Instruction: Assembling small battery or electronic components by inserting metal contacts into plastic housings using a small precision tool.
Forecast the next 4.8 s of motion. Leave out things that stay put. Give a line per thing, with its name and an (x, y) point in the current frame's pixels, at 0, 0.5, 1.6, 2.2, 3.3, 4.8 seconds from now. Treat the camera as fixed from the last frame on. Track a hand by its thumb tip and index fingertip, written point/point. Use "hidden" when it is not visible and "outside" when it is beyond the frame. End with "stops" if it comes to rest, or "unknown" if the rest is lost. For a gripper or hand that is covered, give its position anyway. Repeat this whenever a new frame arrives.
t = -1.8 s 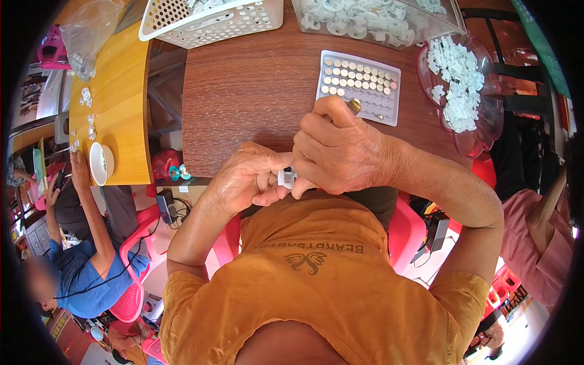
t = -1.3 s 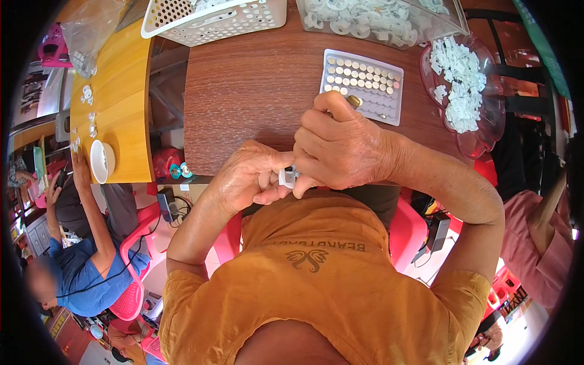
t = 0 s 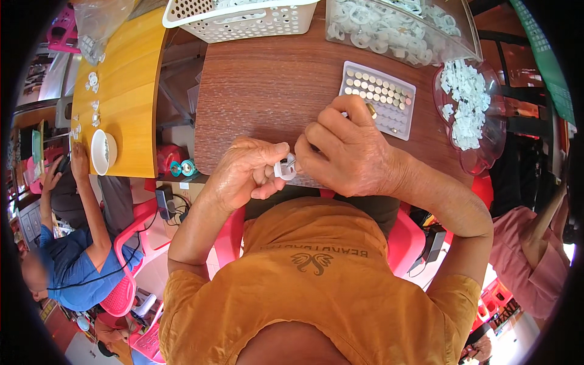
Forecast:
small tester screwdriver: (368, 112) (360, 121) (361, 115) (365, 122) (363, 117) (360, 111)
left hand: (282, 141)/(280, 169) (293, 146)/(285, 170) (291, 149)/(287, 173) (288, 147)/(284, 172) (289, 157)/(289, 174) (290, 154)/(300, 171)
right hand: (322, 166)/(318, 149) (329, 175)/(317, 161) (315, 179)/(319, 163) (319, 175)/(323, 162) (317, 171)/(319, 162) (322, 169)/(313, 159)

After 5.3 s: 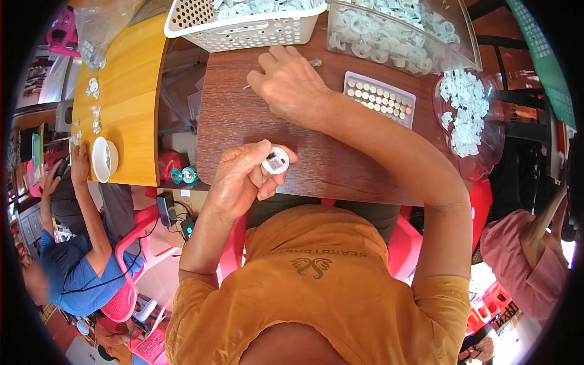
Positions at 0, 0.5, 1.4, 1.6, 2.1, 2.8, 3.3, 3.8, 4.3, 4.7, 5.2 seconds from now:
round white plastic housing: (276, 161) (276, 160) (300, 159) (308, 161) (331, 164) (334, 170) (336, 175) (339, 175) (336, 171) (328, 169) (329, 165)
silver button cell battery: hidden hidden (392, 141) (384, 145) (359, 158) (343, 167) (340, 175) (340, 176) (338, 172) (330, 171) (331, 166)
silver button cell battery: (373, 125) (373, 125) (373, 125) (373, 125) (373, 125) (373, 125) (373, 125) (373, 125) (373, 125) (373, 126) (366, 141)
left hand: (263, 138)/(288, 160) (261, 141)/(289, 155) (286, 140)/(311, 154) (294, 140)/(318, 156) (317, 151)/(337, 155) (324, 164)/(337, 156) (330, 174)/(339, 162) (329, 177)/(339, 161) (324, 169)/(338, 158) (316, 165)/(331, 154) (315, 159)/(333, 153)
right hand: (269, 87)/(265, 82) (275, 81)/(275, 72) (392, 146)/(397, 146) (394, 145)/(399, 147) (363, 161)/(362, 157) (350, 170)/(355, 166) (351, 178)/(350, 173) (355, 173)/(361, 171) (374, 155)/(380, 152) (382, 128)/(383, 123) (370, 145)/(374, 142)

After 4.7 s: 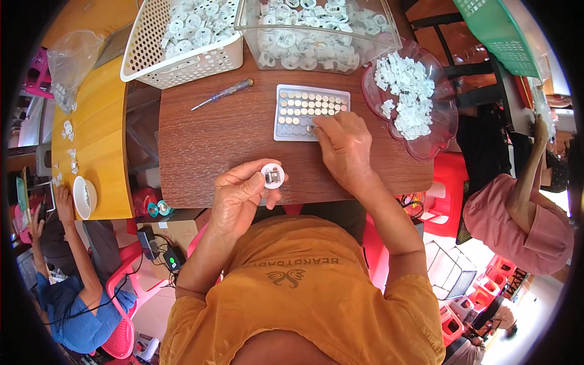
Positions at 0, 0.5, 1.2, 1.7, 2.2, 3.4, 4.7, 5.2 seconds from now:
round white plastic housing: (272, 175) (272, 171) (280, 179) (280, 180) (284, 182) (277, 169) (289, 184) (285, 181)
silver button cell battery: (310, 129) (300, 143) hidden hidden hidden hidden hidden hidden
left hand: (258, 173)/(274, 162) (257, 168)/(276, 160) (268, 178)/(282, 166) (269, 178)/(282, 168) (275, 181)/(287, 171) (263, 169)/(279, 156) (279, 189)/(289, 168) (275, 186)/(283, 164)
right hand: (322, 129)/(321, 124) (309, 146)/(309, 142) (292, 188)/(293, 173) (295, 188)/(293, 176) (293, 186)/(293, 179) (291, 178)/(293, 166) (302, 196)/(307, 182) (297, 193)/(298, 174)

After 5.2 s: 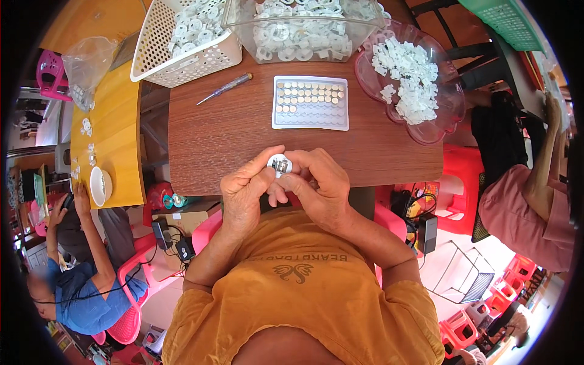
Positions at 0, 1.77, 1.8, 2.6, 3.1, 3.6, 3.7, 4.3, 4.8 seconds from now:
round white plastic housing: (279, 165) (273, 167) (274, 168) (269, 169) (270, 164) (266, 162) (261, 162) (226, 145) (214, 143)
left hand: (269, 170)/(278, 149) (266, 163)/(272, 155) (267, 162)/(274, 154) (260, 172)/(268, 157) (261, 168)/(272, 154) (257, 167)/(268, 151) (254, 164)/(264, 150) (212, 147)/(227, 135) (199, 144)/(214, 134)
right hand: (291, 177)/(289, 157) (277, 178)/(278, 163) (278, 177)/(279, 162) (275, 179)/(274, 163) (278, 170)/(277, 159) (274, 162)/(273, 156) (270, 161)/(270, 155) (239, 103)/(225, 93) (242, 100)/(232, 94)

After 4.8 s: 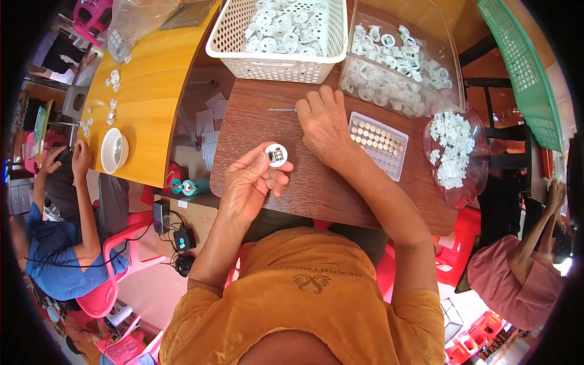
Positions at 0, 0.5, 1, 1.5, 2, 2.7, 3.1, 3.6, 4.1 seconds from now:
small tester screwdriver: (298, 110) (316, 153) (319, 155) (304, 102) (308, 101) stops
round white plastic housing: (276, 155) (275, 152) (278, 152) (278, 150) (320, 141) (347, 157) (333, 136) (331, 143) (330, 148)
left hand: (262, 152)/(276, 145) (264, 149)/(274, 141) (267, 150)/(276, 143) (268, 147)/(277, 140) (318, 155)/(324, 142) (345, 169)/(351, 146) (345, 150)/(359, 135) (346, 169)/(354, 157) (331, 152)/(332, 137)
right hand: (310, 120)/(304, 111) (337, 163)/(315, 145) (328, 172)/(319, 149) (310, 115)/(303, 102) (349, 108)/(292, 114) (377, 124)/(320, 116) (385, 123)/(330, 113) (369, 129)/(320, 124) (354, 132)/(323, 133)

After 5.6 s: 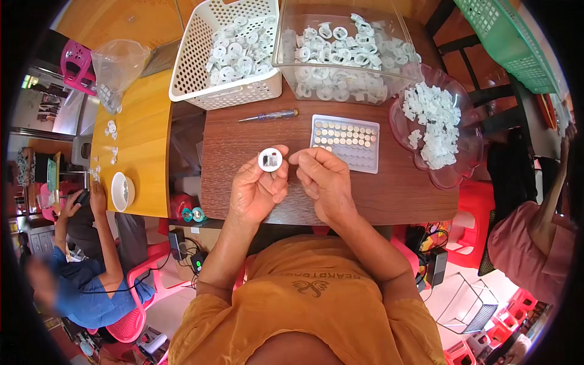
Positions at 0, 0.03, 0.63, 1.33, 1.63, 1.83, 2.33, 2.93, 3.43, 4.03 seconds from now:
small tester screwdriver: (269, 116) (269, 116) (269, 116) (269, 116) (269, 116) (269, 116) (269, 116) (270, 123) (232, 157) (140, 95)
round white plastic housing: (270, 160) (270, 160) (277, 160) (289, 169) (313, 189) (397, 146) hidden hidden hidden hidden
left hand: (253, 160)/(282, 148) (254, 159)/(282, 149) (263, 157)/(287, 152) (275, 163)/(297, 156) (294, 170)/(317, 173) (296, 178)/(310, 173) (285, 177)/(297, 168) (284, 128)/(282, 114) (243, 169)/(241, 156) (148, 93)/(148, 93)
right hand: (304, 155)/(295, 160) (306, 155)/(296, 160) (316, 155)/(308, 159) (304, 167)/(300, 171) (327, 185)/(325, 189) (411, 147)/(407, 153) (419, 56)/(420, 58) (433, 111)/(431, 115) (420, 121)/(418, 123) (407, 106)/(406, 110)

